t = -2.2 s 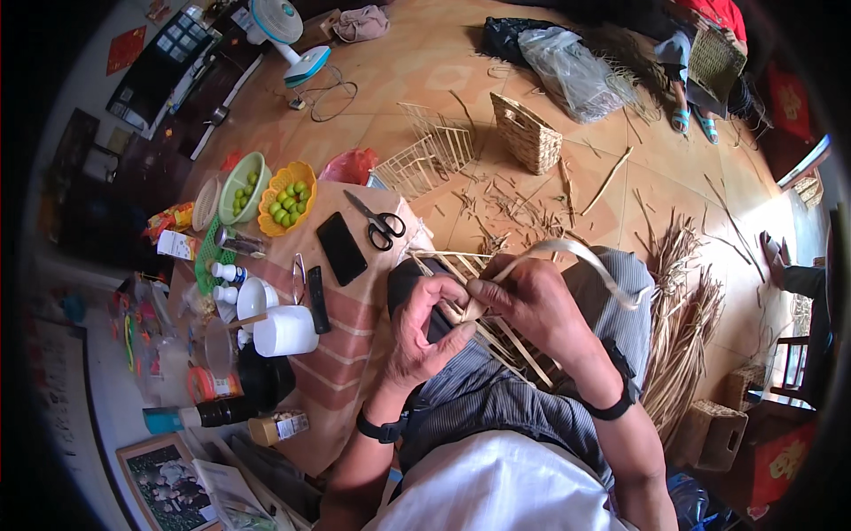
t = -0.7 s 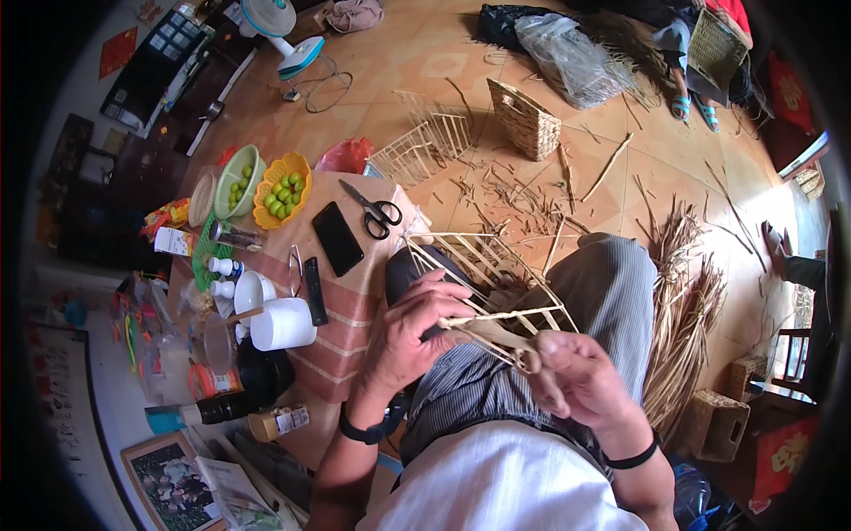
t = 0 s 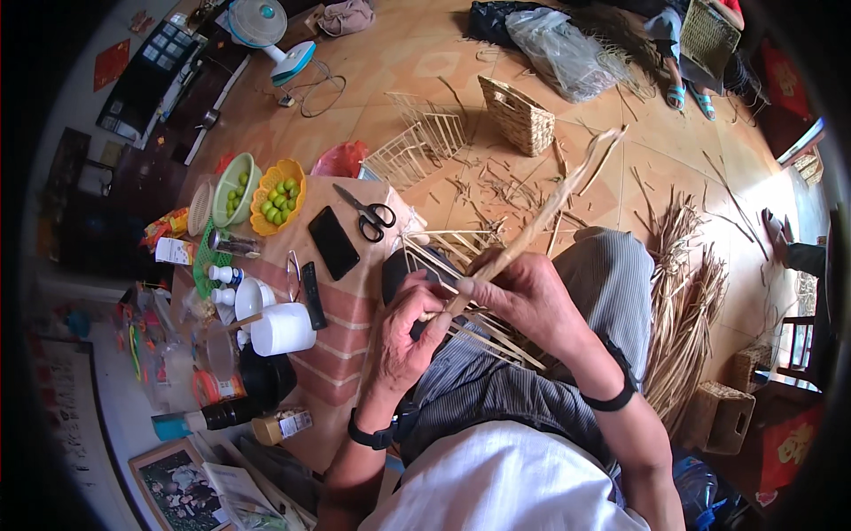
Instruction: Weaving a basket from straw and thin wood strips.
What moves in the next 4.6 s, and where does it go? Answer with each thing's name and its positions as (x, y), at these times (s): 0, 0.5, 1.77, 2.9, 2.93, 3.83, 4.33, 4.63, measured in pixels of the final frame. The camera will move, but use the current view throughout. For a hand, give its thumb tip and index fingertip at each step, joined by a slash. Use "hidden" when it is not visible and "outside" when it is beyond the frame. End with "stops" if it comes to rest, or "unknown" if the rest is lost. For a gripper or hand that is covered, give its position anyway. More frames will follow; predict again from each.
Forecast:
long flat straw strip: (535, 228) (477, 250) (491, 359) (534, 301) (537, 296) (484, 276) (461, 351) (466, 355)
left hand: (453, 317)/(442, 314) (459, 322)/(443, 314) (458, 335)/(463, 311) (467, 334)/(456, 308) (465, 336)/(456, 310) (445, 331)/(453, 305) (441, 329)/(448, 303) (443, 323)/(438, 307)
right hand: (461, 288)/(467, 286) (468, 305)/(481, 302) (505, 364)/(497, 401) (468, 301)/(480, 302) (467, 304)/(481, 304) (476, 342)/(480, 324) (466, 375)/(474, 364) (468, 374)/(475, 376)

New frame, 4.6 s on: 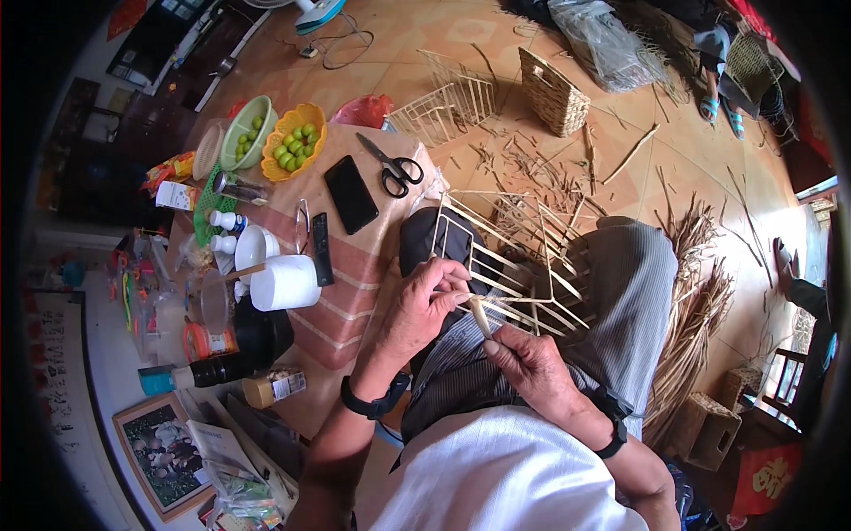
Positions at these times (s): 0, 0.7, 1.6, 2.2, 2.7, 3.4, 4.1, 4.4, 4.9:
long flat straw strip: (485, 329) (527, 244) (499, 319) (487, 324) (511, 328) (521, 233) (489, 324) (490, 335) (492, 347)
left hand: (464, 293)/(462, 274) (467, 291)/(469, 273) (481, 304)/(489, 287) (471, 306)/(475, 284) (474, 305)/(474, 288) (477, 313)/(479, 299) (481, 311)/(486, 293) (482, 310)/(487, 290) (482, 302)/(483, 287)
right hand: (486, 350)/(492, 353) (532, 216)/(519, 232) (506, 334)/(509, 312) (495, 344)/(503, 337) (527, 323)/(517, 348) (571, 211)/(535, 217) (494, 343)/(499, 328) (488, 354)/(498, 343) (494, 377)/(499, 379)

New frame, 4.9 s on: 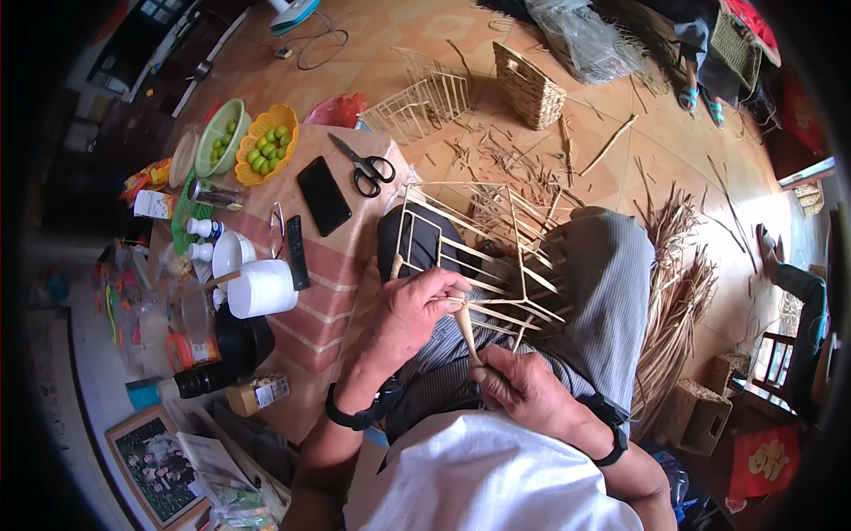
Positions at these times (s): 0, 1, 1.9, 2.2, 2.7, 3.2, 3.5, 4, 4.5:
long flat straw strip: (471, 345) (509, 272) (511, 279) (500, 276) (496, 336) (496, 316) (482, 315) (490, 316) (491, 300)
left hand: (458, 300)/(459, 286) (475, 314)/(471, 289) (471, 326)/(470, 315) (468, 328)/(467, 311) (468, 316)/(480, 306) (471, 320)/(467, 320) (465, 319)/(464, 321) (471, 323)/(464, 324) (472, 328)/(463, 311)
right hand: (474, 376)/(480, 378) (537, 223)/(504, 226) (489, 343)/(491, 327) (487, 355)/(484, 335) (492, 360)/(510, 374) (499, 324)/(516, 332) (487, 335)/(498, 332) (498, 327)/(515, 328) (504, 292)/(522, 288)

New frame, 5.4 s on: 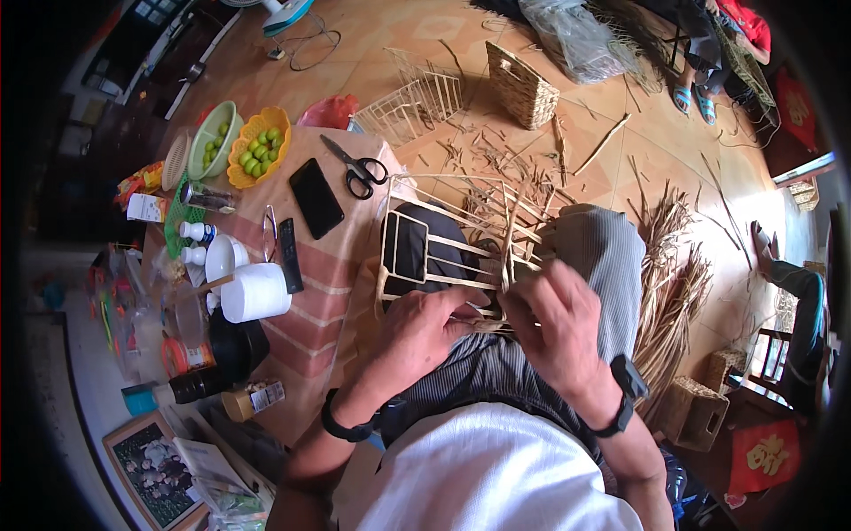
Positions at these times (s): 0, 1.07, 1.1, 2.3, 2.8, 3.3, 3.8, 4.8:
long flat straw strip: (507, 265) (495, 286) (494, 282) (489, 321) (486, 308) (478, 329) (509, 307) (512, 307)
left hand: (472, 322)/(478, 301) (470, 323)/(470, 295) (472, 325)/(472, 295) (485, 324)/(490, 308) (493, 273)/(496, 290) (459, 316)/(471, 298) (461, 311)/(459, 300) (484, 305)/(486, 290)
right hand: (502, 305)/(518, 293) (501, 272)/(522, 263) (495, 268)/(516, 257) (484, 345)/(494, 328) (485, 331)/(494, 324) (487, 347)/(484, 362) (516, 302)/(519, 308) (517, 320)/(524, 301)

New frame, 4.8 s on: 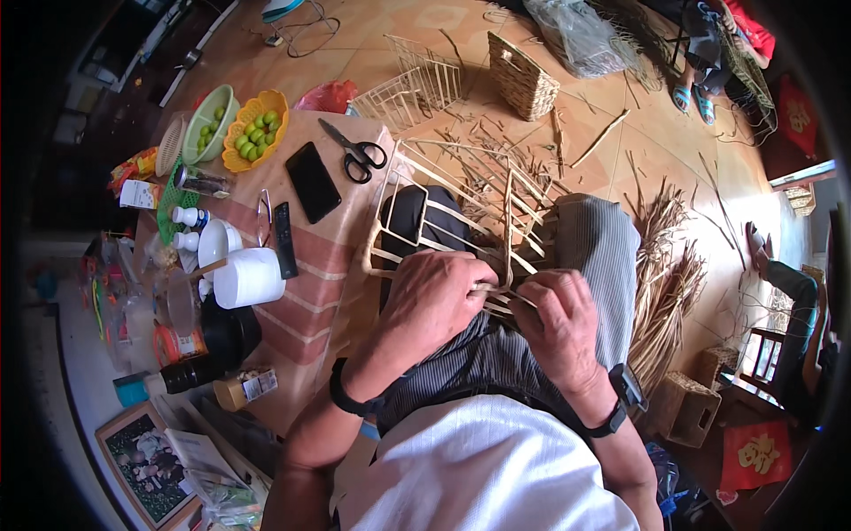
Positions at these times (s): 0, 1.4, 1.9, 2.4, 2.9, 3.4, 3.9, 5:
long flat straw strip: (512, 296) (525, 304) (549, 236) (532, 239) (528, 286) (531, 286) (514, 248) (511, 289)
left hand: (484, 293)/(486, 278) (502, 267)/(494, 260) (508, 250)/(510, 240) (502, 269)/(510, 252) (512, 264)/(515, 250) (504, 262)/(510, 250) (501, 276)/(509, 260) (521, 261)/(527, 254)
right hand: (517, 309)/(524, 290) (538, 328)/(528, 346) (576, 218)/(559, 226) (555, 209)/(520, 215) (520, 303)/(541, 283) (546, 299)/(548, 321) (515, 236)/(529, 223) (499, 308)/(516, 288)

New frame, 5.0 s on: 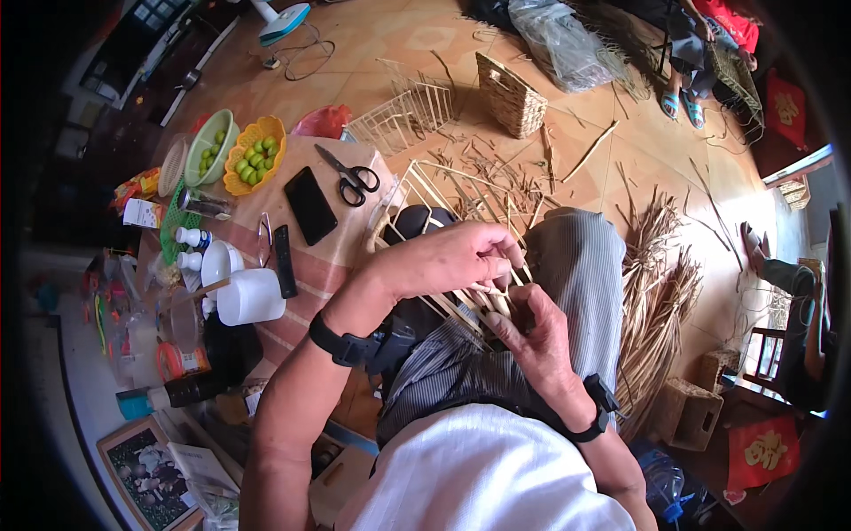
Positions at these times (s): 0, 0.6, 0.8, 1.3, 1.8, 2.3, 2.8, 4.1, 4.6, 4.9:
long flat straw strip: (500, 303) (514, 310) (503, 275) (507, 277) (483, 312) (492, 310) (497, 314) (489, 303) (499, 296) (517, 288)
left hand: (506, 275)/(513, 268) (490, 291)/(493, 276) (492, 285)/(494, 269) (486, 302)/(497, 281) (477, 304)/(504, 275) (488, 310)/(504, 280) (480, 305)/(483, 284) (486, 309)/(498, 285) (492, 296)/(502, 271) (358, 226)/(353, 214)
right hand: (488, 321)/(504, 302) (537, 324)/(541, 321) (522, 254)/(531, 249) (517, 285)/(526, 266) (475, 329)/(475, 313) (486, 326)/(497, 314) (517, 333)/(519, 327) (483, 325)/(486, 303) (508, 315)/(514, 307) (519, 300)/(524, 309)

